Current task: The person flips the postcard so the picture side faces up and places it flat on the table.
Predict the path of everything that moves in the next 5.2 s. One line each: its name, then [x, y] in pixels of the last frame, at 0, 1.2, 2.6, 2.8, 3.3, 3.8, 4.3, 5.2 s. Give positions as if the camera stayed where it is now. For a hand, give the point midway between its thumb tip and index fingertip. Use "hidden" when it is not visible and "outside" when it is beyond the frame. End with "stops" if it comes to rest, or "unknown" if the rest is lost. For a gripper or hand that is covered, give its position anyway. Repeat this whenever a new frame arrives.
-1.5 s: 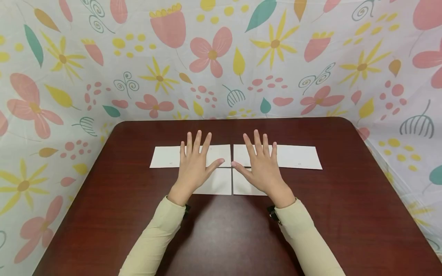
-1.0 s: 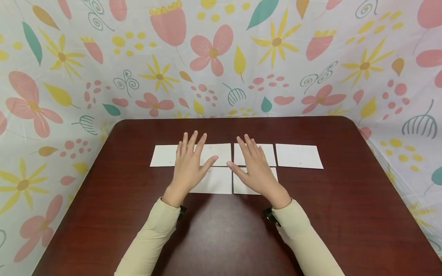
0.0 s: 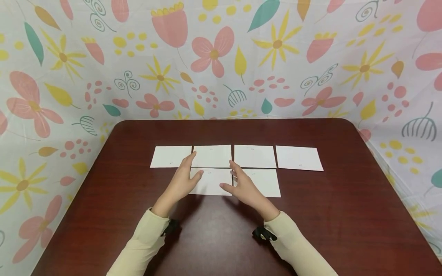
postcard with pink front and red text: [211, 182] [210, 181] [209, 175] [211, 174] [211, 172] [210, 171] [211, 167] [211, 172]
left hand: [206, 161] [200, 173] [195, 170] stops
right hand: [233, 172] [232, 178] [239, 169] [240, 169] stops

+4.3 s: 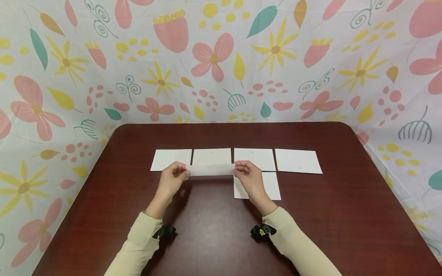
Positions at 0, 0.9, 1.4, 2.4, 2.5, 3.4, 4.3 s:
postcard with pink front and red text: [211, 169] [212, 174] [209, 175] [208, 184] stops
left hand: [196, 172] [197, 172] [196, 171] [197, 181] [198, 182] [197, 182] [230, 175]
right hand: [241, 167] [241, 168] [239, 170] [236, 182] [236, 182] [236, 185] [266, 173]

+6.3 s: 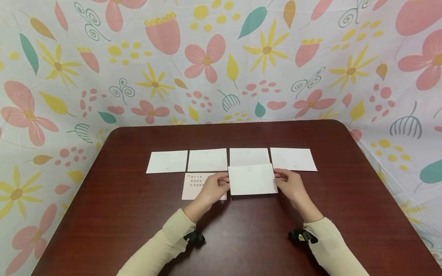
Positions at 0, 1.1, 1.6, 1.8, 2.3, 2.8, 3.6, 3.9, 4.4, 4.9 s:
left hand: [236, 181] [234, 176] [234, 175] [234, 173] [233, 174] [236, 176] [241, 181] [239, 185] [239, 189] [236, 175]

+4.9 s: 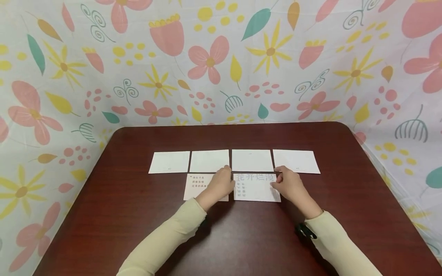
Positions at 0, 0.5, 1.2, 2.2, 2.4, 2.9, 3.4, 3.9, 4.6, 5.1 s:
postcard with dark teal front: [169, 162] [169, 162] [169, 162] [169, 162] [169, 162] [167, 162] [169, 156] [168, 153] [169, 156] [169, 157]
left hand: [238, 176] [212, 165] [164, 151] [157, 156] stops
right hand: [281, 177] [246, 164] [210, 151] [193, 156] [192, 156] [192, 157] [195, 153] stops

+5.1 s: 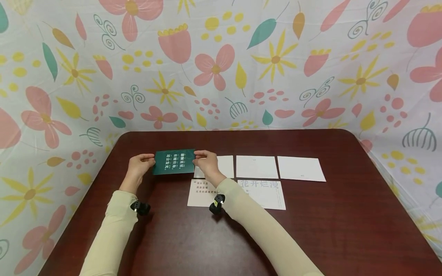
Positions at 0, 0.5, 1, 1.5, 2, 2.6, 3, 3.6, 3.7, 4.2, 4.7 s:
left hand: [161, 158] [163, 157] [165, 160] [166, 161] [170, 156] [196, 155] [202, 158] stops
right hand: [200, 157] [197, 160] [196, 163] [198, 164] [200, 159] [230, 150] [239, 154] stops

